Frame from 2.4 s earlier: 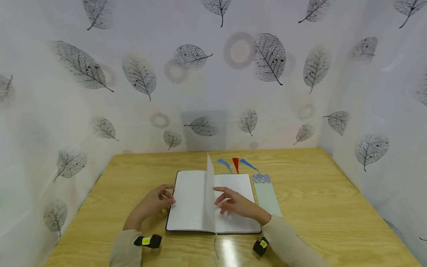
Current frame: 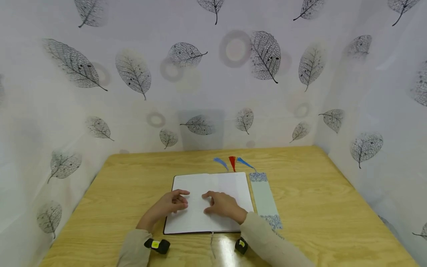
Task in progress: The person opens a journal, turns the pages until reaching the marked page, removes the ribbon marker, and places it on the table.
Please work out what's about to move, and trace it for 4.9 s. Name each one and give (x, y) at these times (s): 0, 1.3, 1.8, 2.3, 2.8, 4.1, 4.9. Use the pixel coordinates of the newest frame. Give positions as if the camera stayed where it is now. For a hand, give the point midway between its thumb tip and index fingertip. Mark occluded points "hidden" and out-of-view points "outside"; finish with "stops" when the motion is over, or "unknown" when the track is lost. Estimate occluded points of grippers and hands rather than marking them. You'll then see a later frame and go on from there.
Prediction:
left hand: (188, 200) (190, 205) (190, 204) (190, 204) (189, 204) (189, 203) (171, 196)
right hand: (203, 205) (236, 175) (238, 176) (240, 174) (238, 175) (236, 181) (210, 196)

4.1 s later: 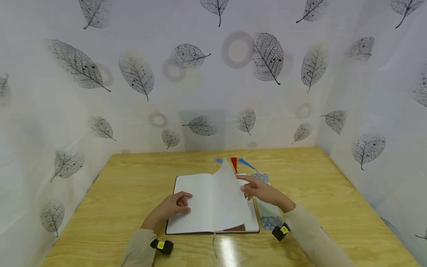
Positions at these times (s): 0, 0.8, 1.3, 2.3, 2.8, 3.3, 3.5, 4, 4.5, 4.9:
red bookmark with light blue tassel: (236, 228) (236, 228) (236, 228) (236, 228) (236, 228) (236, 228) (236, 228) (233, 201) (241, 201) (245, 201)
left hand: (191, 204) (174, 196) (166, 189) (184, 195) (192, 197) (196, 204) stops
right hand: (238, 182) (212, 197) (205, 201) (203, 206) (203, 206) (204, 203) (213, 191) (230, 186) (240, 186) (244, 186)

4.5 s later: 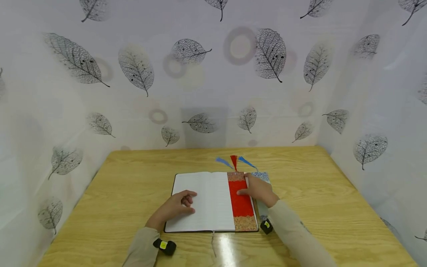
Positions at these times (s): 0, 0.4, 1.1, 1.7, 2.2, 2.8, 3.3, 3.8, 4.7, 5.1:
red bookmark with light blue tassel: (241, 200) (244, 200) (250, 195) (274, 167) (282, 179) (286, 192) (286, 196) (289, 198) (291, 200) (296, 188)
right hand: (240, 185) (243, 185) (250, 177) (280, 154) (288, 167) (288, 178) (288, 184) (288, 184) (288, 183) (293, 176)

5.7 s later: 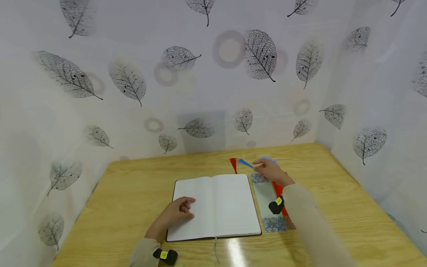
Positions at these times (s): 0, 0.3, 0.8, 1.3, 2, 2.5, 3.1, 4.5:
left hand: (194, 209) (194, 209) (195, 209) (195, 209) (195, 208) (195, 208) (194, 208) (170, 201)
right hand: (253, 165) (239, 171) (232, 177) (230, 179) (234, 176) (240, 169) (237, 174) (209, 196)

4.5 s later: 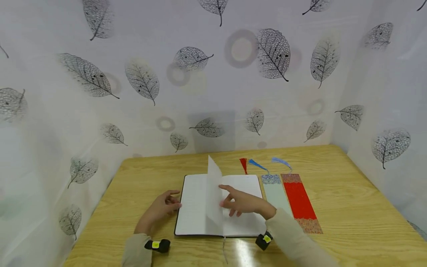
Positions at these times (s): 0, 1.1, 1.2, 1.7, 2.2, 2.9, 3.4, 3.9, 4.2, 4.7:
left hand: (180, 198) (181, 196) (184, 196) (196, 200) (200, 205) stops
right hand: (219, 195) (212, 209) (212, 209) (212, 209) (212, 209) (215, 204) (242, 180) (245, 179) stops

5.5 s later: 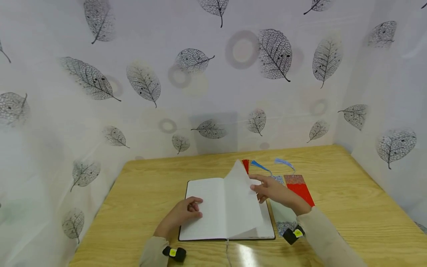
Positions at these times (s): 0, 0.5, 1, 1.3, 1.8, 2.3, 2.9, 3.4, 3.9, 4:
left hand: (203, 209) (191, 204) (185, 200) (184, 199) (180, 198) (180, 196) (195, 200) (199, 203) (200, 206) (200, 206)
right hand: (249, 182) (245, 185) (234, 191) (227, 196) (221, 203) (217, 208) (217, 210) (217, 210) (217, 209) (220, 203)

